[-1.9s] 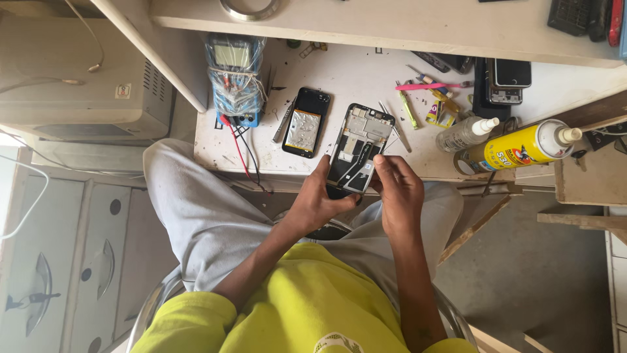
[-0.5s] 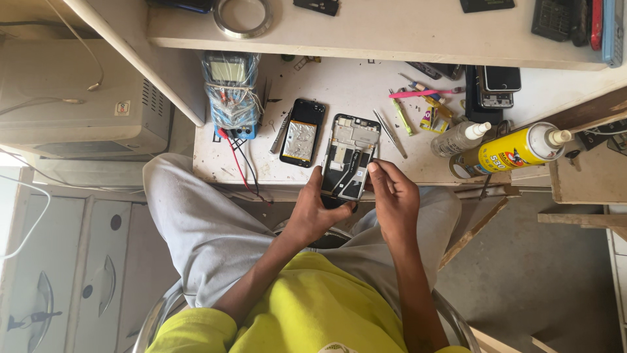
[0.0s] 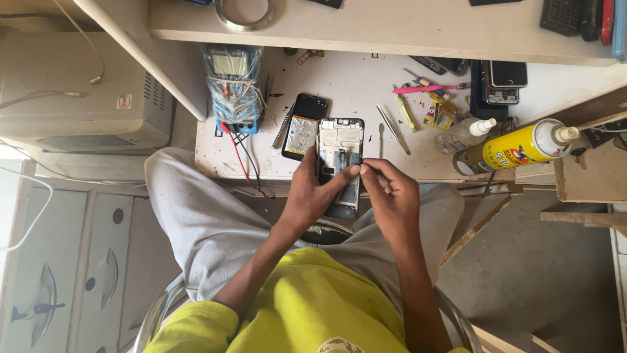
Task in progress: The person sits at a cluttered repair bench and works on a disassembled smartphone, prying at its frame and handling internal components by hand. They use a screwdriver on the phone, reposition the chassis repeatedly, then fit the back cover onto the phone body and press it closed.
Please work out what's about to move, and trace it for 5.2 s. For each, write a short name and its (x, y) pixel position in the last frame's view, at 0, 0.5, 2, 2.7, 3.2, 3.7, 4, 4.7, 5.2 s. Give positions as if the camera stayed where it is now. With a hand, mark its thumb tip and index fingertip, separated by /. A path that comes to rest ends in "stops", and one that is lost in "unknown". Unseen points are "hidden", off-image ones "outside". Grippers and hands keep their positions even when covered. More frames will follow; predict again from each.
open smartphone chassis: (340, 167) (340, 170) (352, 171) (345, 167) (324, 152) (327, 153) stops
left hand: (354, 171)/(337, 153) (349, 174)/(348, 156) (366, 190)/(332, 162) (365, 184)/(334, 158) (343, 155)/(315, 149) (343, 157)/(315, 147) (345, 171)/(319, 137) (347, 192)/(316, 137) (342, 201)/(319, 137)
right hand: (364, 169)/(361, 164) (361, 175)/(358, 163) (375, 173)/(381, 179) (378, 168)/(374, 172) (352, 202)/(352, 167) (356, 194)/(357, 166) (360, 195)/(360, 166) (361, 189)/(358, 166) (370, 177)/(361, 164)

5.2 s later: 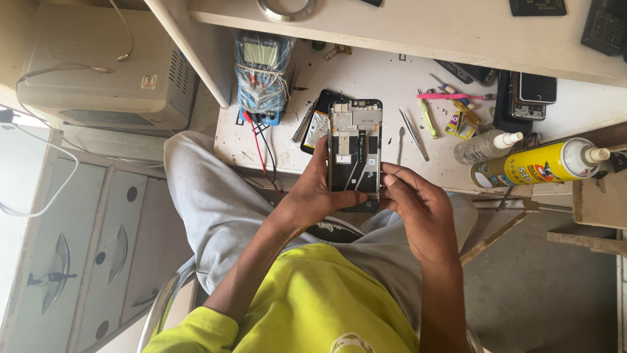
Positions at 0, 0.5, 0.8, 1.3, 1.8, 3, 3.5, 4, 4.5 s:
open smartphone chassis: (355, 154) (351, 155) (349, 157) (352, 157) (348, 158) (354, 145) (365, 120) (357, 130) (356, 135)
left hand: (363, 200)/(345, 135) (362, 198)/(344, 139) (361, 200)/(346, 143) (362, 199)/(346, 145) (360, 199)/(345, 147) (367, 180)/(337, 126) (370, 153)/(355, 107) (371, 155)/(352, 131) (365, 162)/(347, 142)
right hand: (393, 179)/(384, 166) (387, 180)/(379, 166) (381, 184)/(375, 167) (381, 185)/(375, 172) (384, 187)/(374, 170) (375, 185)/(373, 156) (375, 156)/(375, 130) (364, 154)/(363, 131) (363, 160)/(364, 137)

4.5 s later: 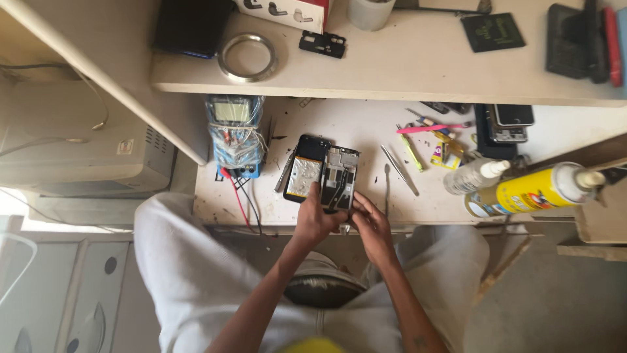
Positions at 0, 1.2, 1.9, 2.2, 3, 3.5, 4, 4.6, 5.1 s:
open smartphone chassis: (339, 179) (333, 178) (336, 179) (330, 156) (322, 133) (325, 135) (336, 134) (352, 151) (345, 167)
left hand: (352, 207)/(330, 188) (343, 213)/(323, 187) (343, 209)/(327, 193) (338, 188)/(325, 172) (334, 161)/(323, 145) (338, 164)/(324, 151) (353, 162)/(337, 151) (360, 186)/(349, 168) (355, 201)/(339, 195)
right hand: (349, 205)/(347, 180) (344, 204)/(344, 183) (352, 210)/(347, 189) (352, 193)/(351, 168) (345, 162)/(340, 141) (348, 163)/(344, 144) (362, 162)/(356, 143) (367, 185)/(362, 166) (362, 199)/(355, 183)

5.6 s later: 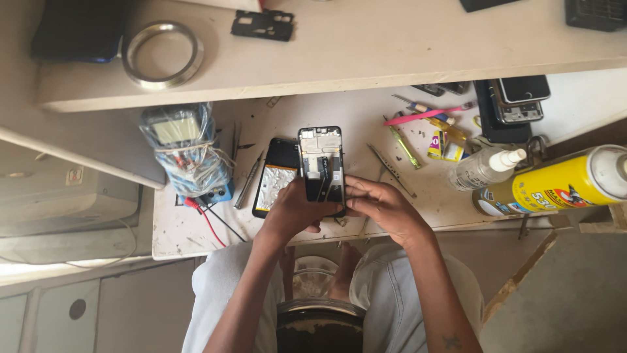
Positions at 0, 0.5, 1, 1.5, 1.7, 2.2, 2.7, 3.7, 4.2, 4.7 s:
open smartphone chassis: (322, 171) (326, 170) (321, 177) (313, 162) (312, 161) (300, 153) (293, 159) (299, 150) (286, 147) (292, 147)
small black speaker module: hidden hidden (322, 220) (327, 204) (325, 204) (317, 188) (305, 196) (372, 166) (375, 168) (358, 171)
left hand: (339, 208)/(324, 197) (333, 181)/(315, 168) (323, 164)/(323, 160) (301, 149)/(310, 145) (299, 148)/(308, 144) (290, 144)/(297, 133) (289, 143)/(297, 140) (286, 135)/(313, 130) (265, 127)/(303, 123) (252, 125)/(312, 117)
right hand: (351, 203)/(339, 178) (351, 193)/(341, 180) (351, 198)/(339, 186) (349, 201)/(341, 167) (350, 201)/(343, 167) (333, 187)/(340, 174) (316, 207)/(310, 187) (384, 170)/(380, 166) (387, 172)/(391, 156) (370, 176)/(375, 157)

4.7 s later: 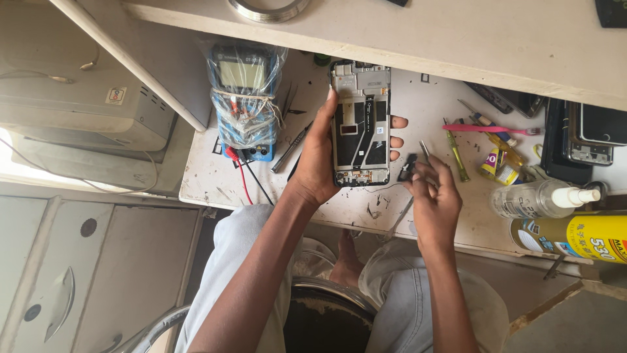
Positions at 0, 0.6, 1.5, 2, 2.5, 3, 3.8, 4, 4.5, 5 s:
open smartphone chassis: (361, 124) (357, 123) (381, 144) (389, 158) (415, 159) (389, 155) (392, 160) (375, 159) stops
left hand: (328, 89)/(389, 98) (327, 88)/(384, 97) (387, 142)/(401, 140) (398, 162)/(400, 156) (397, 141)/(385, 114) (368, 117)/(410, 123) (372, 117)/(414, 132) (365, 115)/(403, 133) (370, 117)/(409, 142) (375, 132)/(383, 139)
right hand: (417, 176)/(426, 158) (429, 175)/(427, 165) (427, 167)/(438, 156) (428, 167)/(424, 159) (429, 165)/(424, 163) (460, 168)/(441, 153) (452, 162)/(427, 158) (453, 168)/(410, 164) (455, 165)/(410, 161) (439, 165)/(426, 163)

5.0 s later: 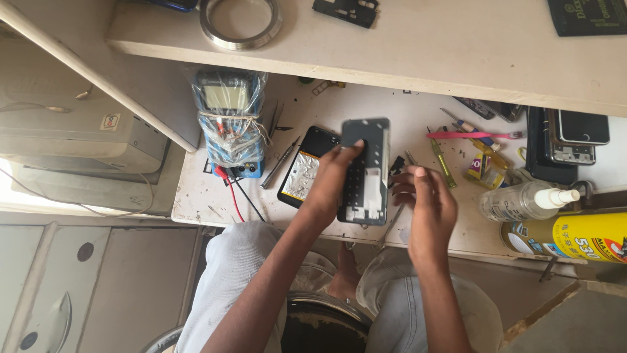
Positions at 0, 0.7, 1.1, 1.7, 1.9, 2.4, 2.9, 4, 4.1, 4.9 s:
open smartphone chassis: (364, 172) (347, 153) (330, 148) (346, 153) (368, 163) (368, 171) (356, 159) (357, 159) (360, 158) (372, 153)
small black speaker module: (397, 167) (397, 167) (390, 173) (419, 166) (408, 169) (400, 174) (389, 173) (389, 173) (389, 173) hidden
left hand: (357, 144)/(368, 151) (343, 152)/(358, 126) (321, 126)/(353, 130) (332, 120)/(354, 117) (365, 145)/(331, 120) (375, 164)/(370, 152) (360, 147)/(362, 145) (355, 162)/(355, 144) (355, 159)/(356, 142) (365, 169)/(365, 129)
right hand: (421, 174)/(410, 172) (392, 189)/(400, 171) (384, 191)/(390, 178) (443, 175)/(436, 172) (428, 175)/(424, 171) (411, 177)/(413, 171) (414, 185)/(419, 167) (417, 184)/(413, 178) (420, 189)/(413, 183) (435, 184)/(433, 178)

